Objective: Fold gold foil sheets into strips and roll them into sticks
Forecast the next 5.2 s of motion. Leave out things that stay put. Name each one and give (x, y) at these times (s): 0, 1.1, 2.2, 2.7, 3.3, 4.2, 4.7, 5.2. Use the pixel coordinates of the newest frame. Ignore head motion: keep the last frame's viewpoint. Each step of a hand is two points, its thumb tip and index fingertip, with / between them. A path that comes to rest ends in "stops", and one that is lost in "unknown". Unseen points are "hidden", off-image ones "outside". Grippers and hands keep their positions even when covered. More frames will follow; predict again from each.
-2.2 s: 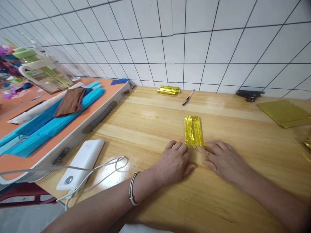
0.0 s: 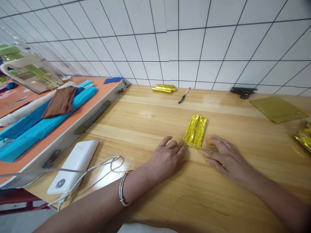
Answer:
folded gold foil sheet: (196, 131) (198, 131) (188, 159) (189, 162) (191, 141) (190, 140) (191, 139) (192, 142)
left hand: (186, 158)/(188, 147) (196, 148)/(187, 144) (185, 138)/(188, 137) (175, 150)/(184, 141) (189, 134)/(191, 123) (181, 129)/(185, 121) (180, 127)/(186, 121) (188, 131)/(190, 123)
right hand: (210, 160)/(201, 151) (220, 133)/(213, 121) (199, 154)/(192, 149) (193, 153)/(188, 140) (197, 133)/(192, 122) (203, 130)/(197, 123) (203, 130)/(198, 124) (196, 128)/(192, 121)

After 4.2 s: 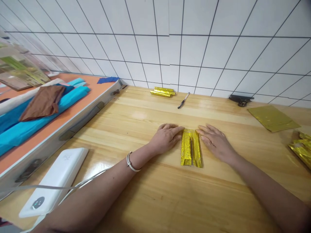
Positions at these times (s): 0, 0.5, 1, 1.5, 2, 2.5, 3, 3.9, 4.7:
left hand: (181, 136)/(185, 128) (181, 134)/(186, 128) (189, 139)/(191, 130) (185, 140)/(189, 132) (179, 161)/(189, 158) (182, 166)/(186, 164) (182, 162)/(185, 162) (184, 158)/(183, 160) (183, 159)/(182, 158)
right hand: (204, 138)/(198, 130) (204, 138)/(199, 131) (197, 135)/(192, 128) (204, 138)/(199, 130) (218, 162)/(205, 152) (208, 168)/(199, 163) (204, 166)/(197, 162) (202, 161)/(201, 162) (203, 163)/(189, 160)

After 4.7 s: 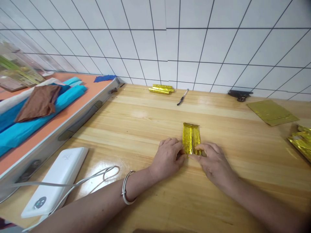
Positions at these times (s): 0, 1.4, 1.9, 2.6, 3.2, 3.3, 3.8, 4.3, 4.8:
left hand: (184, 155)/(182, 155) (181, 158)/(189, 157) (189, 167)/(195, 161) (189, 168)/(198, 160) (193, 171)/(198, 160) (193, 172)/(198, 160) (193, 182)/(198, 162) (180, 184)/(190, 167) (183, 180)/(192, 162)
right hand: (204, 158)/(189, 156) (201, 157)/(191, 153) (209, 159)/(206, 153) (206, 160)/(206, 161) (208, 160)/(208, 161) (208, 160)/(207, 161) (207, 160)/(205, 157) (211, 169)/(199, 162) (209, 170)/(198, 161)

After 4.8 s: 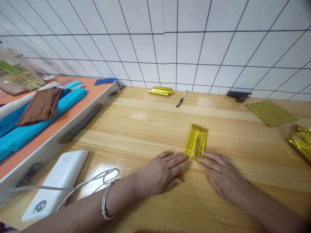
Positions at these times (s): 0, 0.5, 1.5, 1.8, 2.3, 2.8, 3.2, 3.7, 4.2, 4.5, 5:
folded gold foil sheet: (196, 142) (196, 142) (196, 143) (196, 143) (192, 141) (190, 144) (190, 145) (188, 144) stops
left hand: (182, 182)/(192, 164) (190, 181)/(194, 163) (189, 180)/(194, 161) (188, 179)/(193, 161) (193, 181)/(201, 169) (182, 161)/(189, 158) (175, 141)/(182, 138) (170, 147)/(176, 145) (172, 147)/(175, 144) (172, 147)/(177, 143) (171, 146)/(179, 137)
right hand: (209, 172)/(197, 163) (207, 172)/(198, 164) (210, 178)/(203, 164) (212, 176)/(203, 165) (215, 163)/(208, 155) (210, 156)/(206, 148) (209, 154)/(205, 145) (204, 149)/(201, 140) stops

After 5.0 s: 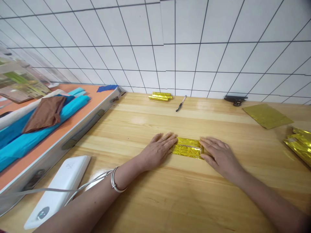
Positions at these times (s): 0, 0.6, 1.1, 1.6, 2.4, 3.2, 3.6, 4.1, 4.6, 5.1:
folded gold foil sheet: (187, 148) (191, 136) stops
left hand: (172, 150)/(179, 141) (177, 140)/(183, 130) unknown
right hand: (204, 154)/(200, 141) (208, 143)/(203, 131) (207, 144)/(203, 130) (208, 145)/(205, 132) (208, 146)/(205, 139) (209, 143)/(205, 139) (209, 144)/(205, 140) (208, 141)/(209, 145) stops

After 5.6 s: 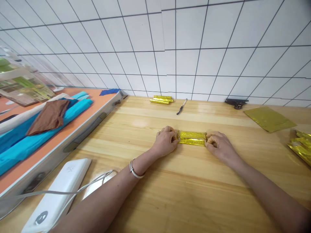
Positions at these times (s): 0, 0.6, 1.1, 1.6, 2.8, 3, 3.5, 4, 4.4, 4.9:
left hand: (177, 140)/(175, 142) (183, 145)/(189, 146) (186, 151)/(189, 150) (178, 157)/(189, 149) (178, 154)/(186, 151) (175, 150)/(180, 148) (175, 148)/(181, 141) (177, 146)/(182, 141) (178, 144)/(181, 143) (179, 142)/(182, 140)
right hand: (208, 144)/(210, 147) (207, 144)/(208, 143) (205, 149)/(195, 144) (214, 154)/(204, 147) (224, 153)/(210, 147) (225, 155)/(210, 148) (219, 155)/(210, 145) (220, 150)/(214, 140) (217, 145)/(209, 140) (211, 140)/(207, 139)

